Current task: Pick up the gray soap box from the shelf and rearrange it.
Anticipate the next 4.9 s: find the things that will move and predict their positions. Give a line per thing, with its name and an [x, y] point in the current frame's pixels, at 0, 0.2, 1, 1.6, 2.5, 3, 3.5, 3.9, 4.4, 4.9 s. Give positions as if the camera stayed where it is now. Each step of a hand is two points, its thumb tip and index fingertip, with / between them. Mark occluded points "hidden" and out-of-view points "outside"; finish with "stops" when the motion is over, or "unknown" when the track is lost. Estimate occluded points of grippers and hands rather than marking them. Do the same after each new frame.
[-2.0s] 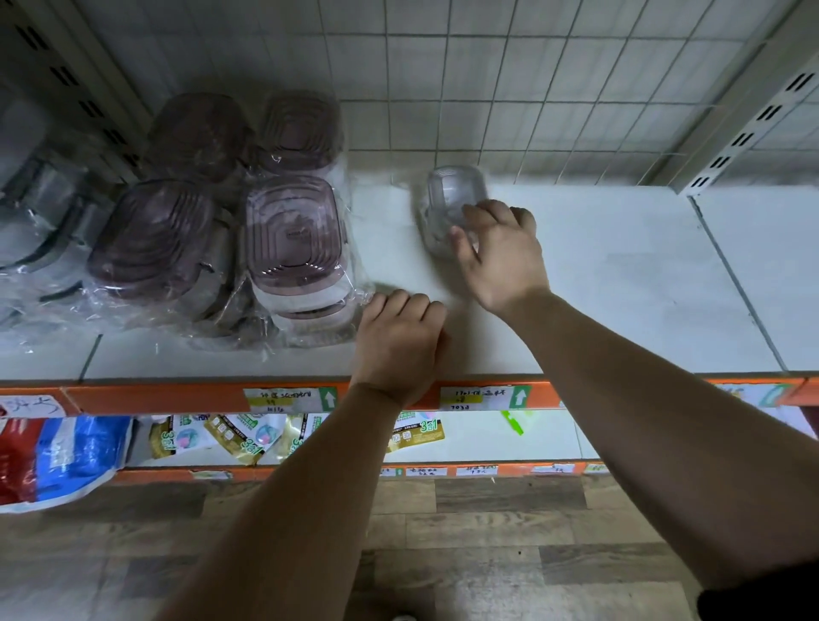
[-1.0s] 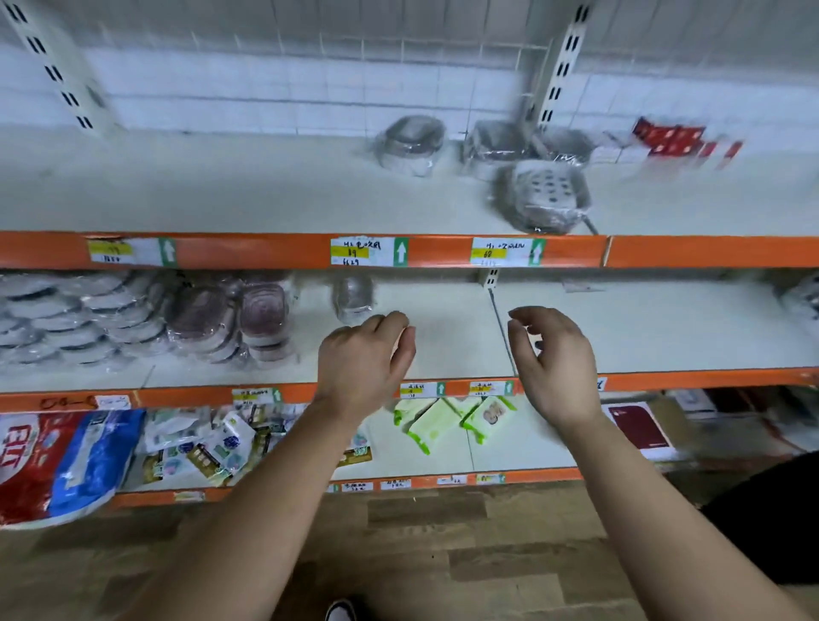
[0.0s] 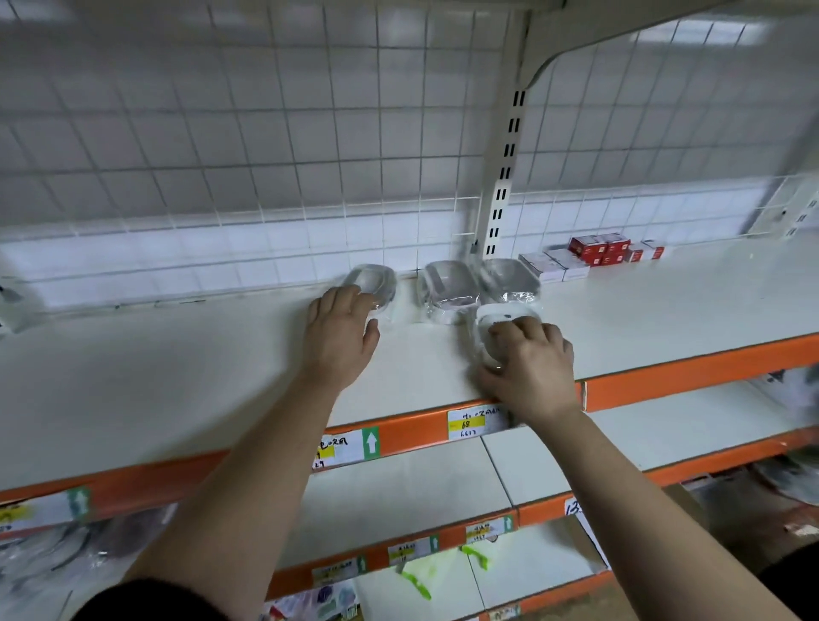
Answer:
small gray soap box: [371, 288] [371, 288] [371, 288] [373, 287] [362, 359] [369, 476] [354, 550] [334, 504] [330, 487] [329, 486]
ribbed gray soap box: [504, 330] [499, 329] [465, 347] [468, 341] [500, 391] [563, 519] [469, 540] [420, 516] [406, 500] [377, 449]
left hand: [369, 324]/[364, 311] [368, 323]/[362, 305] [373, 323]/[365, 306] [388, 301]/[375, 285] [388, 376]/[376, 348] [412, 545]/[381, 500] [380, 582]/[352, 558] [352, 523]/[330, 510] [341, 499]/[328, 495] [340, 507]/[328, 490]
right hand: [481, 370]/[494, 339] [476, 359]/[492, 325] [489, 340]/[497, 323] [443, 356]/[473, 340] [488, 398]/[504, 369] [553, 562]/[554, 499] [461, 564]/[474, 521] [415, 531]/[430, 505] [403, 512]/[419, 491] [365, 456]/[381, 440]

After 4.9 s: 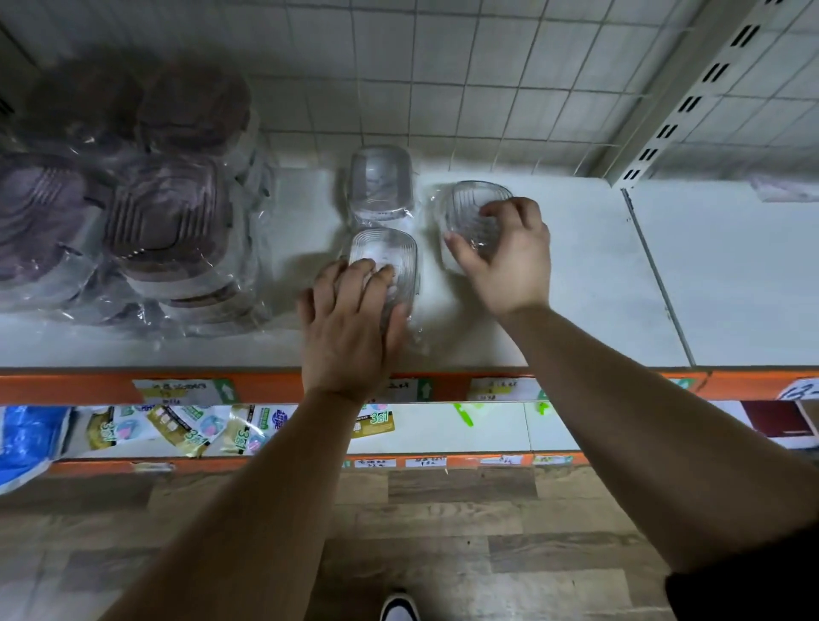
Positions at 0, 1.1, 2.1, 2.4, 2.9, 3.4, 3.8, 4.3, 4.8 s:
ribbed gray soap box: [476, 224] [469, 188] stops
wrapped gray soap box: outside outside outside outside outside hidden hidden [606, 398] [363, 295]
wrapped gray soap box: outside outside outside outside outside hidden hidden outside [510, 338]
left hand: [398, 302]/[380, 273] [487, 370]/[458, 329] unknown
right hand: [451, 233]/[480, 215] [598, 335]/[597, 305] unknown

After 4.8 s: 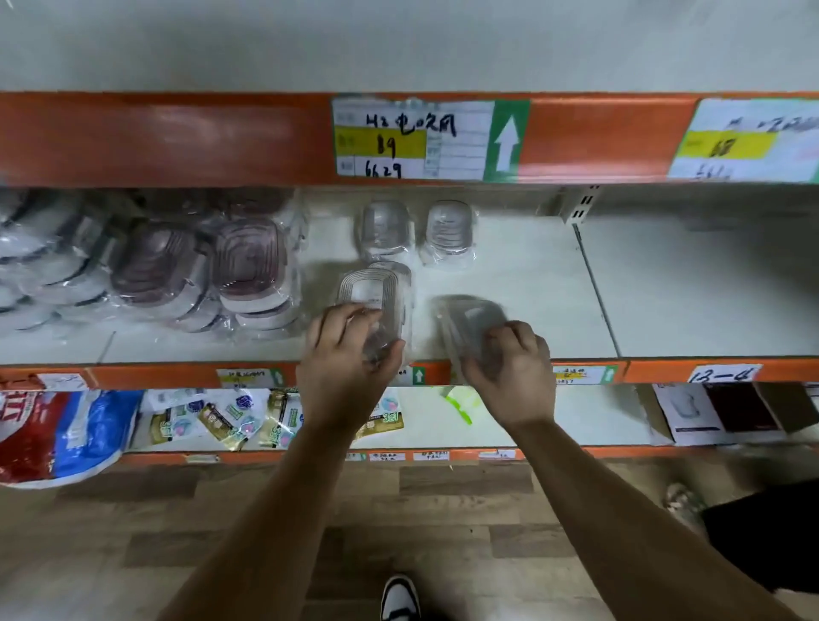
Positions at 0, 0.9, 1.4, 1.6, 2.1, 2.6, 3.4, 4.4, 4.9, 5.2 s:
wrapped gray soap box: [372, 307] [377, 286] [383, 275] [383, 277] [383, 277] [383, 277] hidden hidden hidden hidden
wrapped gray soap box: [473, 335] [447, 293] [447, 293] [447, 293] [447, 293] [447, 293] hidden hidden hidden hidden
left hand: [393, 335]/[372, 315] [399, 311]/[380, 293] [401, 302]/[387, 283] [399, 316]/[387, 276] [291, 463]/[270, 420] outside outside outside outside outside
right hand: [465, 355]/[487, 342] [508, 349]/[504, 325] [502, 354]/[501, 330] [503, 361]/[504, 339] [467, 428]/[454, 387] outside outside outside outside outside

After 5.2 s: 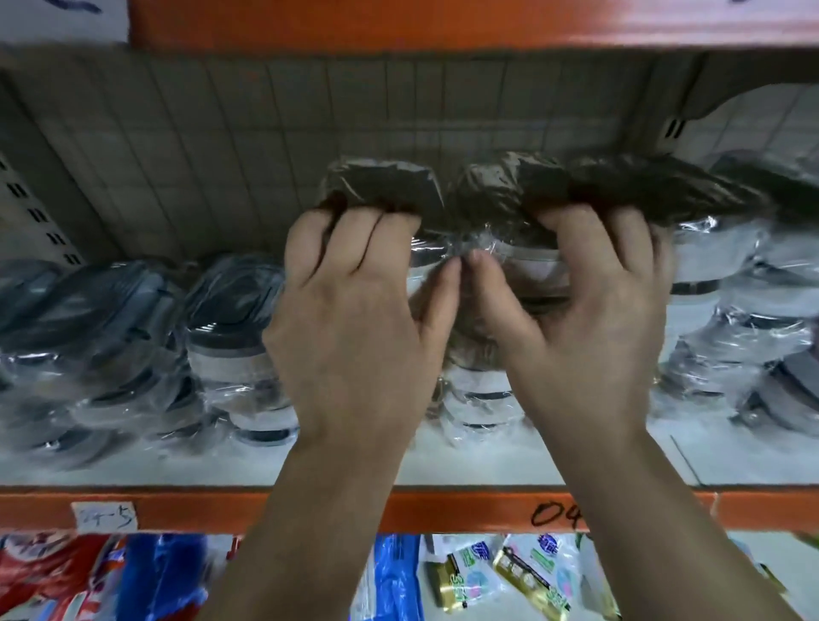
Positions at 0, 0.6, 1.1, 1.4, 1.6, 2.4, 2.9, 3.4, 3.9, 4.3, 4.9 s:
gray-green lidded soap box: [388, 215] [398, 264] [393, 300] [392, 466] hidden hidden outside outside outside outside outside
gray-green lidded soap box: [514, 218] [551, 242] [571, 282] [709, 409] hidden outside outside outside outside outside outside
left hand: [444, 254]/[404, 227] [459, 309]/[403, 254] [465, 362]/[403, 300] outside/[401, 496] unknown
right hand: [493, 245]/[533, 228] [544, 295]/[569, 273] [544, 345]/[573, 332] [768, 599]/[764, 516] unknown

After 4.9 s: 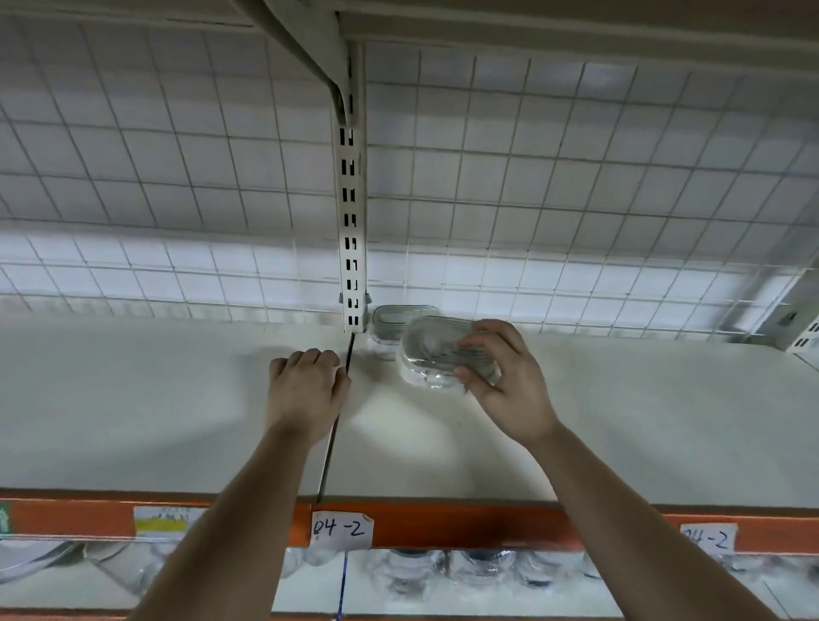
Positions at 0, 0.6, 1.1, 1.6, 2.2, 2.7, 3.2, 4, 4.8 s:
gray-green lidded soap box: [445, 352] [403, 311] [408, 303] stops
gray-green lidded soap box: outside outside outside outside outside outside outside [818, 506] outside
left hand: [340, 372]/[331, 380] [342, 372]/[333, 378] [381, 377]/[377, 376] [618, 489]/[603, 473] outside outside/[795, 577] outside/[807, 516] outside/[784, 486] outside
right hand: [457, 368]/[459, 347] [420, 311]/[415, 296] [515, 378]/[512, 361] [734, 491]/[712, 465] outside outside outside outside outside

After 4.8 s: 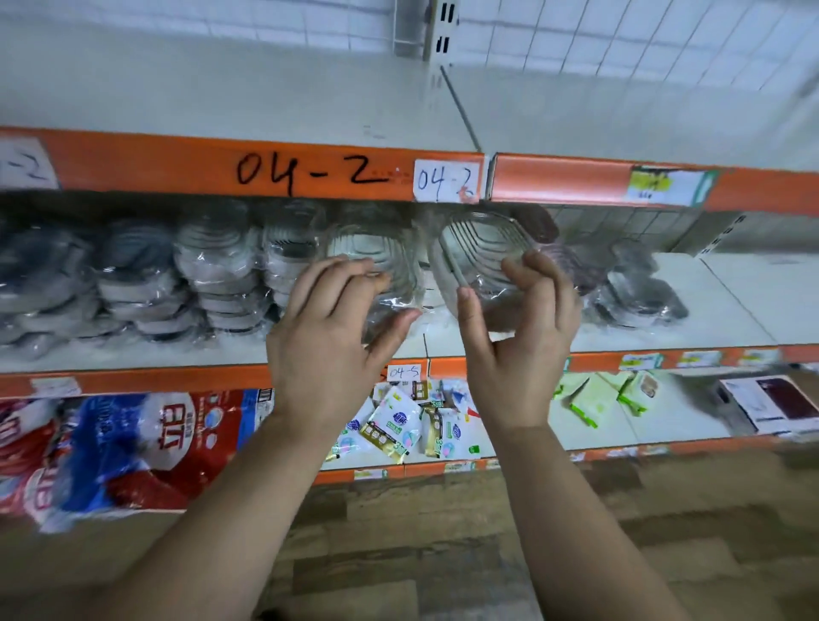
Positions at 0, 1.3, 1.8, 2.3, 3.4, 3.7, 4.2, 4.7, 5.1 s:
gray-green lidded soap box: [372, 269] outside outside outside outside stops
gray-green lidded soap box: [486, 262] outside outside outside outside outside outside stops
left hand: [413, 302]/[379, 282] outside outside outside outside outside outside outside [66, 298]/[84, 294]
right hand: [470, 287]/[500, 270] [4, 64]/[45, 61] outside outside outside outside outside outside/[18, 118] [216, 291]/[241, 282]

